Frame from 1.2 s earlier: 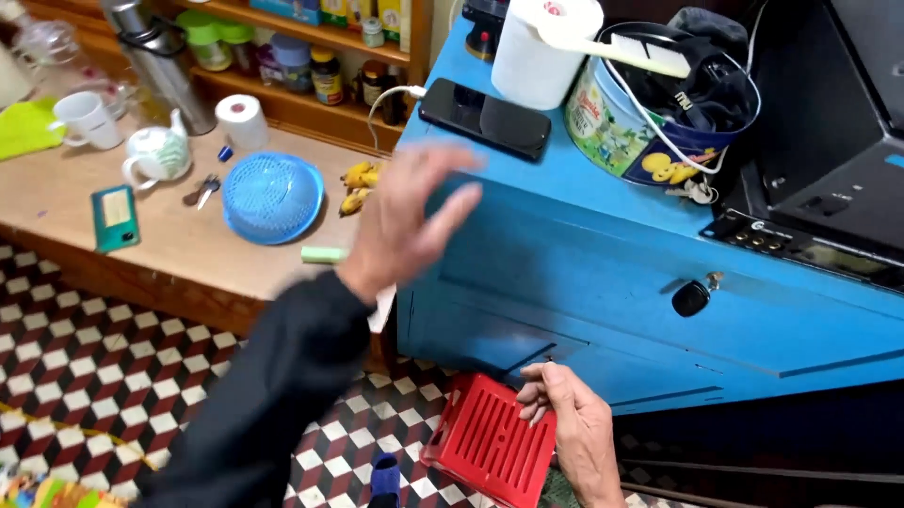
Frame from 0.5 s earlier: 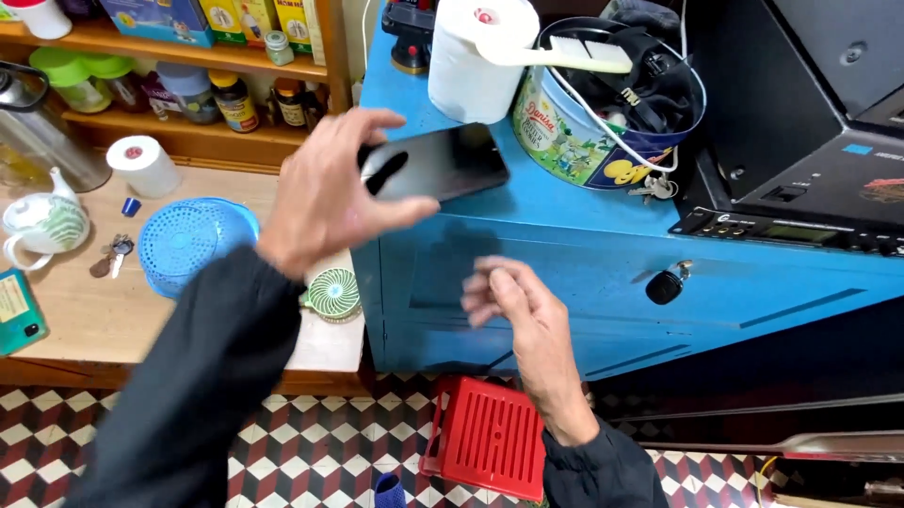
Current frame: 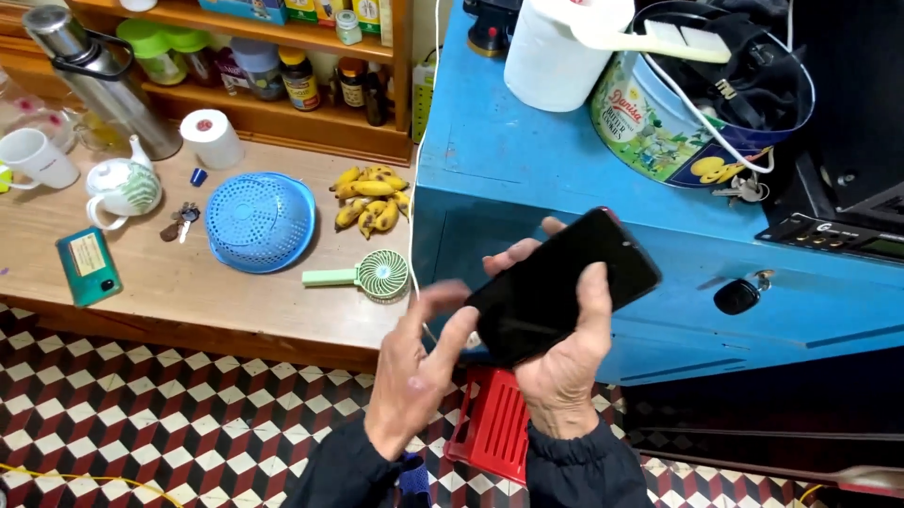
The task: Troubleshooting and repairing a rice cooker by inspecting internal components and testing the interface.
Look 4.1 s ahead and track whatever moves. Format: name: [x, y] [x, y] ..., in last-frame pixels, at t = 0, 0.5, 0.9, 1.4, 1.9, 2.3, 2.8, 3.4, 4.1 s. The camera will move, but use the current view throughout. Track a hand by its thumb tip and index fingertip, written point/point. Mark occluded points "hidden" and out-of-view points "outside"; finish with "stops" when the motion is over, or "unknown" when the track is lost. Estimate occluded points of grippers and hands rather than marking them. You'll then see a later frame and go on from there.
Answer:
black smartphone: [561, 288] [800, 257] [732, 406] outside outside outside outside outside outside
white charging cable: [412, 240] [414, 273] [331, 217] hidden hidden hidden hidden hidden hidden
left hand: [481, 323]/[470, 299] [404, 285]/[418, 301] [382, 269]/[374, 258] outside outside outside outside outside outside
right hand: [597, 262]/[547, 225] outside/[822, 197] [832, 372]/[725, 351] outside outside outside outside outside outside

